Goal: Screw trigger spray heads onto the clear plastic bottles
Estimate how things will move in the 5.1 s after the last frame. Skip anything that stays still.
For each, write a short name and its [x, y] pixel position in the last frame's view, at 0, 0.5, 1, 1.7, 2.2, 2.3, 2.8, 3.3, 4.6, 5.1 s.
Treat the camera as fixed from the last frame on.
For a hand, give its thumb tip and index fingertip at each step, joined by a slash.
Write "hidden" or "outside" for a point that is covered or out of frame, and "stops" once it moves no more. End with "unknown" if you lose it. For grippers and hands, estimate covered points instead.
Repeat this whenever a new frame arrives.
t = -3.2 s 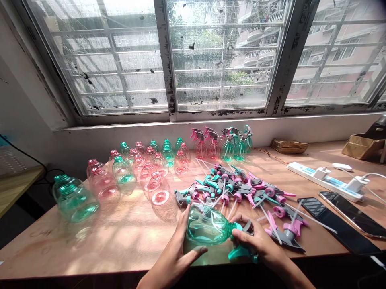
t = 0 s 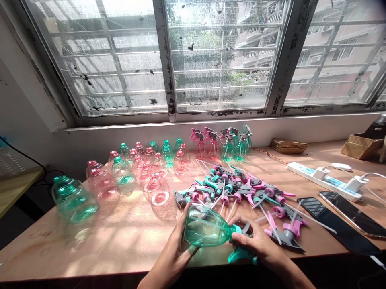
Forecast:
left hand: [200, 240]/[190, 204] [204, 248]/[191, 206] [202, 248]/[189, 206] [202, 248]/[190, 206] [203, 250]/[191, 206] [202, 247]/[191, 206] [203, 250]/[190, 206] [200, 246]/[188, 206] [200, 245]/[190, 206] [203, 252]/[191, 207]

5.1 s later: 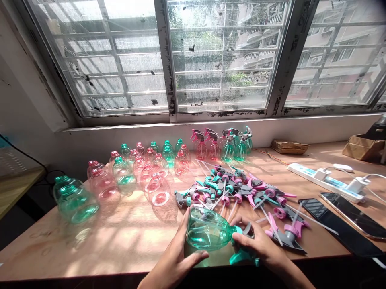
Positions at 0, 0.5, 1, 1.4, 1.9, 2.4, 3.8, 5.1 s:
left hand: [203, 253]/[192, 207] [198, 242]/[190, 207] [201, 248]/[190, 208] [201, 246]/[191, 206] [201, 246]/[190, 206] [199, 242]/[192, 208] [191, 235]/[191, 208] [193, 233]/[188, 231]

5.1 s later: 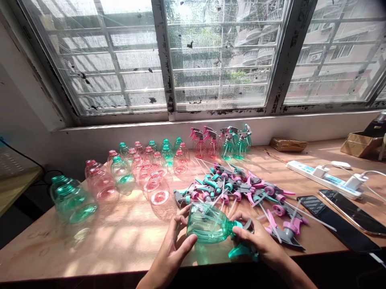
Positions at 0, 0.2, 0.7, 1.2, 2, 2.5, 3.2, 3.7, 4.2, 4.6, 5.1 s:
clear green plastic bottle: [208, 223] [208, 223] [207, 226] stops
teal and gray trigger spray head: [244, 241] [244, 241] [243, 242] [244, 240] [243, 241] [243, 244] [245, 243] [245, 243] [245, 244] [246, 250] [248, 250]
left hand: [192, 232]/[187, 230] [192, 232]/[188, 227] [194, 240]/[189, 223] [196, 245]/[190, 209] [193, 238]/[189, 208] [199, 245]/[189, 206] [200, 251]/[190, 209] [197, 243]/[191, 207] [203, 250]/[191, 206] [203, 247]/[191, 206] [204, 251]/[189, 206]
right hand: [233, 229]/[232, 225] [233, 228]/[232, 225] [231, 230]/[231, 226] [234, 226]/[232, 224] [232, 230]/[230, 226] [231, 232]/[230, 229] [232, 231]/[232, 229] [232, 231]/[231, 229] [230, 232]/[231, 229] [235, 242]/[235, 234] [232, 238]/[233, 235]

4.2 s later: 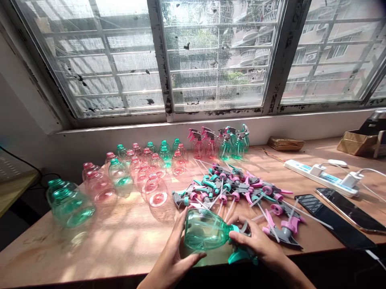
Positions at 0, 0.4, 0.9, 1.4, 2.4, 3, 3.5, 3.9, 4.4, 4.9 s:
left hand: [201, 251]/[189, 207] [201, 248]/[189, 207] [202, 252]/[187, 207] [197, 243]/[191, 208] [201, 259]/[188, 209] [202, 254]/[189, 208] [201, 253]/[189, 207] [201, 254]/[190, 207] [200, 247]/[188, 206] [197, 243]/[190, 207]
right hand: [229, 233]/[229, 229] [233, 242]/[234, 234] [231, 238]/[232, 235] [233, 238]/[233, 235] [232, 239]/[231, 237] [232, 240]/[232, 237] [232, 240]/[232, 236] [232, 241]/[231, 237] [232, 242]/[231, 236] [233, 239]/[232, 235]

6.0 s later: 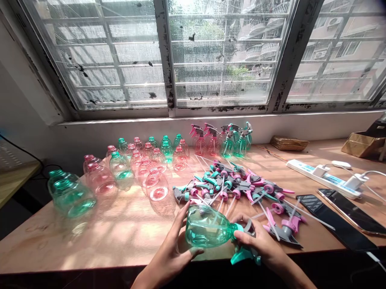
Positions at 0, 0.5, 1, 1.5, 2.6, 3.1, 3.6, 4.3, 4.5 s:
left hand: [200, 248]/[189, 203] [200, 245]/[190, 203] [197, 246]/[185, 203] [198, 246]/[190, 205] [200, 260]/[190, 205] [198, 244]/[192, 205] [199, 248]/[191, 204] [199, 249]/[190, 205] [199, 243]/[190, 203]

